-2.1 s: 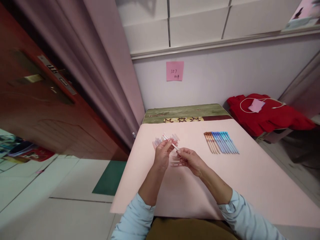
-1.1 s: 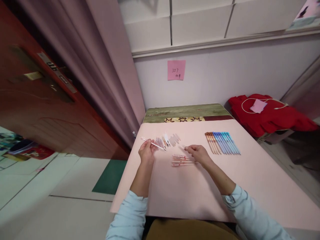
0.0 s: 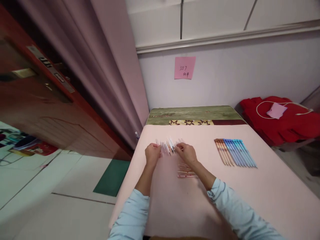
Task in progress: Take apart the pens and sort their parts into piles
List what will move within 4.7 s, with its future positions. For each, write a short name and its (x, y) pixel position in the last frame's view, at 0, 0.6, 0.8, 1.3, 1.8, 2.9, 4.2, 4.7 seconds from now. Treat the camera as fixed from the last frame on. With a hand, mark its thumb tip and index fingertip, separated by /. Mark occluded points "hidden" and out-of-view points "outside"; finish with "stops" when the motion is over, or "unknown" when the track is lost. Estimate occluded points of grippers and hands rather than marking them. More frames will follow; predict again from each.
translucent pink pen: (189, 165) (190, 165) (190, 166) (186, 164) (182, 159) (181, 158) (175, 163) (157, 153)
left hand: (160, 146)/(158, 147) (160, 150)/(160, 153) (158, 153)/(158, 155) (187, 160)/(188, 157) (185, 156)/(183, 155) (180, 152)/(180, 151) (174, 152)/(174, 152) (162, 152)/(159, 152)
right hand: (176, 148)/(176, 148) (197, 168)/(196, 168) (197, 169)/(196, 171) (190, 167)/(187, 173) (190, 165)/(186, 173) (188, 169)/(188, 169) (176, 172)/(182, 176) (175, 160)/(183, 165)

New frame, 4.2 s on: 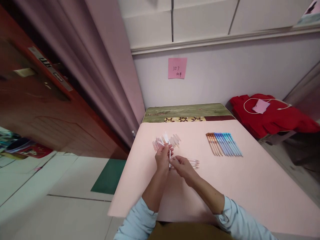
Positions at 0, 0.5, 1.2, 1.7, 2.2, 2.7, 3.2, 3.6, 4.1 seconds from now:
translucent pink pen: (169, 155) (153, 147) (150, 147) hidden hidden hidden hidden hidden hidden
translucent pink pen: (183, 159) (183, 159) (183, 159) (183, 159) (184, 155) (177, 153) (175, 151) stops
translucent pen grip section: hidden (171, 148) (178, 136) hidden hidden hidden hidden hidden hidden
left hand: (168, 144)/(168, 145) (157, 145)/(154, 146) (152, 145)/(151, 150) (154, 150)/(152, 153) (167, 150)/(166, 152) (177, 148)/(178, 146) (175, 145)/(173, 147) stops
right hand: (169, 161)/(174, 164) (169, 152)/(176, 156) (179, 136)/(179, 136) (188, 142)/(186, 141) (191, 156)/(191, 157) (180, 154)/(177, 162) (179, 156)/(179, 159) (178, 156)/(179, 159) (179, 154)/(178, 161)

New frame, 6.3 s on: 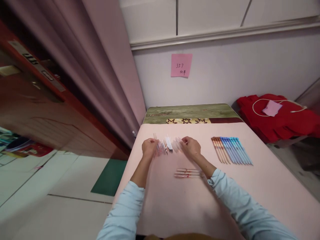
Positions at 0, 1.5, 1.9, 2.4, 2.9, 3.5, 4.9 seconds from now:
translucent pink pen: (188, 169) (181, 163) (178, 162) (178, 160) (178, 159) (176, 157) (164, 139)
left hand: (159, 141)/(157, 143) (179, 162)/(181, 159) (178, 159)/(178, 160) (178, 157)/(176, 158) (178, 155)/(176, 156) (175, 153)/(174, 154) (167, 134)/(166, 135)
right hand: (182, 143)/(183, 142) (182, 163)/(178, 166) (181, 172)/(183, 174) (186, 165)/(183, 171) (185, 169)/(186, 169) (184, 164)/(182, 169) (179, 146)/(179, 147)

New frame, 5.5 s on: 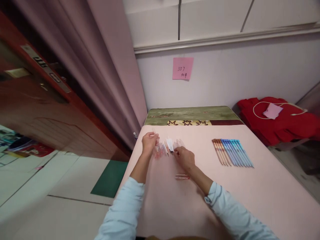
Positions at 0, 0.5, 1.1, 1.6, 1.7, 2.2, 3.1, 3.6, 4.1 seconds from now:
translucent pink pen: (154, 136) (157, 149) hidden hidden hidden hidden hidden hidden hidden
translucent pink pen: (182, 175) (182, 175) (187, 174) (187, 176) (187, 175) (182, 165) (178, 161) (178, 160) (162, 151)
left hand: (160, 134)/(157, 134) (160, 149)/(157, 152) (152, 158)/(153, 159) (160, 160)/(160, 161) (161, 160)/(161, 162) (183, 161)/(185, 160) (177, 154)/(175, 156) (177, 153)/(176, 155) (162, 148)/(161, 149)
right hand: (176, 152)/(176, 152) (190, 163)/(189, 164) (196, 179)/(194, 178) (197, 182)/(197, 182) (197, 181)/(197, 182) (185, 169)/(182, 175) (181, 167)/(181, 167) (182, 162)/(179, 168) (183, 168)/(186, 171)

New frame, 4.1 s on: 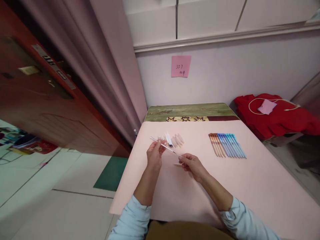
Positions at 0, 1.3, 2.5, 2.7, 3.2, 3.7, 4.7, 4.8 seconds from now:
translucent pink pen: (160, 143) (150, 148) hidden hidden hidden hidden hidden hidden
translucent pink pen: (178, 165) (178, 165) (184, 156) (174, 155) (168, 163) (166, 161) (169, 160) (169, 160)
translucent pen grip section: (179, 156) (176, 141) (193, 137) (193, 137) (189, 136) (174, 141) hidden hidden
left hand: (160, 140)/(160, 142) (153, 147)/(151, 151) (168, 153)/(168, 152) (179, 154)/(179, 153) (169, 156)/(167, 156) (166, 152)/(166, 154) (168, 155)/(165, 156) (166, 155)/(165, 156)
right hand: (179, 157)/(182, 161) (177, 142)/(177, 146) (190, 162)/(188, 163) (184, 159)/(182, 161) (191, 137)/(190, 137) (175, 143)/(176, 143) (175, 162)/(173, 170) (174, 166)/(174, 166)

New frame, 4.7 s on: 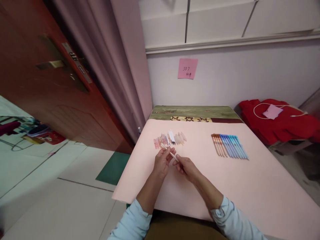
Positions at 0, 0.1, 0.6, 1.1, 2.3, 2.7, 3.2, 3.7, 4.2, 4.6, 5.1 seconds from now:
translucent pink pen: (171, 153) (171, 154) (171, 153) (173, 153) (163, 141) (167, 132) (150, 140) (151, 147) hidden hidden hidden
translucent pen grip section: hidden hidden hidden hidden (187, 149) (184, 146) (180, 142) hidden hidden hidden hidden
left hand: (170, 148)/(168, 149) (169, 148)/(168, 150) (170, 148)/(169, 149) (172, 148)/(170, 149) (162, 136)/(160, 137) (168, 123)/(167, 124) (151, 144)/(149, 145) (157, 151)/(152, 149) (157, 156)/(154, 152) (161, 150)/(157, 144) (163, 145)/(160, 139)
right hand: (177, 155)/(175, 164) (176, 158)/(176, 160) (178, 156)/(178, 159) (179, 153)/(177, 160) (189, 149)/(187, 152) (187, 147)/(185, 149) (181, 144)/(182, 143) (191, 151)/(190, 152) (180, 151)/(181, 146) (170, 149)/(169, 143) (168, 146)/(167, 143)

